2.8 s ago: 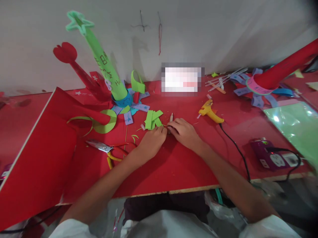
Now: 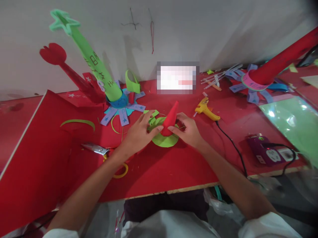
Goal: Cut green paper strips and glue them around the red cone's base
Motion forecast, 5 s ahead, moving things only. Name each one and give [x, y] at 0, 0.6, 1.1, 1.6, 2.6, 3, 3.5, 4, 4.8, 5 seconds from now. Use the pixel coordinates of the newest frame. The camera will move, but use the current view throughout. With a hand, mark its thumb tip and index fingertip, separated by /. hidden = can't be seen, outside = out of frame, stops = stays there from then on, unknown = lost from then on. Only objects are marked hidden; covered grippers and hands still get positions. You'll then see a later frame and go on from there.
red paper cone with green ring base: [167, 128] [178, 115] [180, 115] [180, 115] [179, 114] [162, 124] [162, 126] [161, 119] stops
green half-round paper scrap: hidden [160, 138] [165, 137] [136, 127] [111, 125] stops
left hand: [161, 127]/[156, 111] [113, 120]/[117, 117] [161, 138]/[162, 137] [135, 125]/[135, 127] [154, 132]/[157, 123] [138, 120]/[137, 111] [137, 121]/[134, 108] [139, 119]/[136, 111] [137, 115]/[131, 106] [137, 115]/[131, 106]
right hand: [166, 126]/[168, 122] [182, 110]/[182, 112] [184, 108]/[186, 113] [183, 108]/[184, 114] [183, 111]/[182, 109] [164, 126]/[164, 116] [164, 127]/[165, 114] [164, 122]/[163, 114] [166, 124]/[164, 113] [170, 122]/[168, 112]

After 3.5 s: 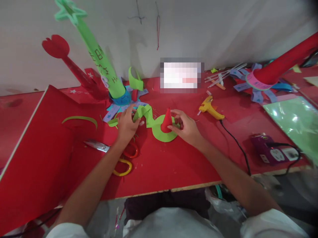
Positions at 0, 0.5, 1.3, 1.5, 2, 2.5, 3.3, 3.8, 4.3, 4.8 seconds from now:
red paper cone with green ring base: [166, 124] [165, 117] stops
yellow hot glue gun: [210, 108] [210, 108] [210, 108] [210, 108] [210, 108] [210, 108] [208, 106] [207, 111] [206, 105] [201, 114]
green paper strip: [139, 114] [140, 112] [139, 109] [138, 109] [164, 129] [165, 129] [159, 139] [162, 135] stops
left hand: [140, 118]/[137, 105] [142, 117]/[139, 108] [140, 112]/[134, 103] [140, 112]/[135, 103] [154, 131]/[165, 128] [161, 133]/[164, 127] [160, 134]/[161, 134] [161, 134]/[161, 135] [160, 133]/[161, 134] [158, 135]/[158, 137]
right hand: [168, 125]/[169, 112] [167, 120]/[166, 112] [170, 122]/[168, 111] [174, 120]/[173, 110] [166, 128]/[170, 119] [169, 126]/[170, 128] [211, 108]/[216, 105] [212, 117]/[213, 107] [208, 109]/[206, 107] [192, 116]/[199, 117]

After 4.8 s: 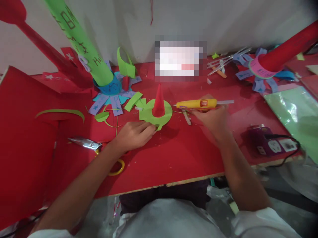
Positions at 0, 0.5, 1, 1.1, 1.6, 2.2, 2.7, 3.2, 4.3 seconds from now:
yellow hot glue gun: [199, 104] [179, 115] [175, 116] [175, 116] [174, 116] [177, 116] [176, 116] [180, 114] [179, 114]
left hand: [152, 129]/[152, 131] [148, 127]/[149, 128] [148, 128]/[149, 129] [148, 127]/[149, 129] [148, 127]/[149, 128] [148, 127]/[149, 128] [148, 127]/[149, 128] [149, 126]/[150, 126] [149, 123]/[155, 125]
right hand: [189, 107]/[197, 109] [178, 115]/[180, 112] [175, 116]/[176, 113] [175, 116]/[176, 113] [176, 115]/[177, 115] [178, 115]/[178, 113] [177, 115]/[177, 113] [179, 114]/[181, 113] [181, 116]/[179, 111]

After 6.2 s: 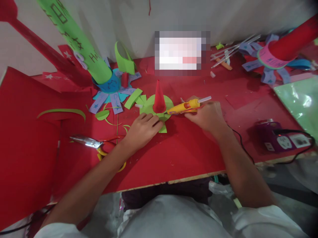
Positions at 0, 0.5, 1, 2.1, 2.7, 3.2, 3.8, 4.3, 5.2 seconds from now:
yellow hot glue gun: [186, 106] [180, 109] [179, 109] [180, 109] [180, 109] [180, 109] [177, 110] [181, 108] [193, 100]
green paper strip: [162, 126] [165, 127] [162, 128] [163, 129] [162, 129] [163, 129] [163, 129] [163, 129] [181, 119]
left hand: [157, 124]/[159, 123] [158, 124]/[158, 125] [164, 134]/[156, 126] [160, 127]/[156, 117] [160, 125]/[156, 116] [160, 126]/[155, 120] [159, 125]/[155, 120] [159, 126]/[155, 120] [137, 116]/[146, 109]
right hand: [188, 111]/[189, 107] [181, 113]/[181, 108] [181, 113]/[181, 105] [182, 113]/[180, 106] [183, 113]/[181, 107] [181, 112]/[180, 108] [180, 113]/[178, 107] [183, 112]/[182, 104] [191, 107]/[194, 104]

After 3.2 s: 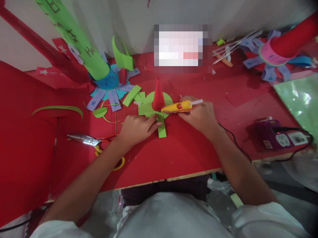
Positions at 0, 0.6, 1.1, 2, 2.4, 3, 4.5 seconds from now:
yellow hot glue gun: [179, 106] [177, 107] [180, 105] [192, 97] [198, 92] [201, 89] [192, 100]
green paper strip: [161, 127] [162, 127] [162, 127] [180, 117] stops
left hand: [159, 123]/[154, 117] [158, 123]/[154, 117] [158, 123]/[154, 117] [136, 114]/[145, 106] [146, 113]/[151, 111] [155, 125]/[156, 125] [158, 130]/[161, 121]
right hand: [180, 110]/[179, 105] [179, 111]/[178, 105] [183, 110]/[181, 101] [190, 104]/[193, 102] [195, 100]/[196, 103] [197, 97]/[198, 103] [190, 107]/[192, 106]

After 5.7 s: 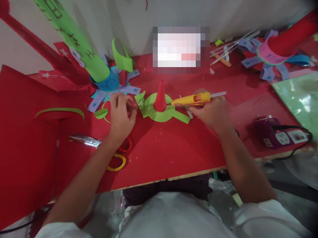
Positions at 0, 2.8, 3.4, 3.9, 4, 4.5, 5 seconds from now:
yellow hot glue gun: [193, 100] [191, 102] [178, 108] [175, 110] [176, 110] [175, 111] [174, 112]
green paper strip: [132, 102] [158, 126] stops
left hand: [135, 106]/[133, 101] [152, 125]/[154, 126] [152, 126]/[154, 127] [153, 127]/[154, 128] [153, 127]/[153, 128] [153, 126]/[152, 129] [151, 126]/[155, 127]
right hand: [188, 105]/[193, 103] [186, 106]/[190, 105] [177, 107]/[180, 106] [175, 108]/[178, 109] stops

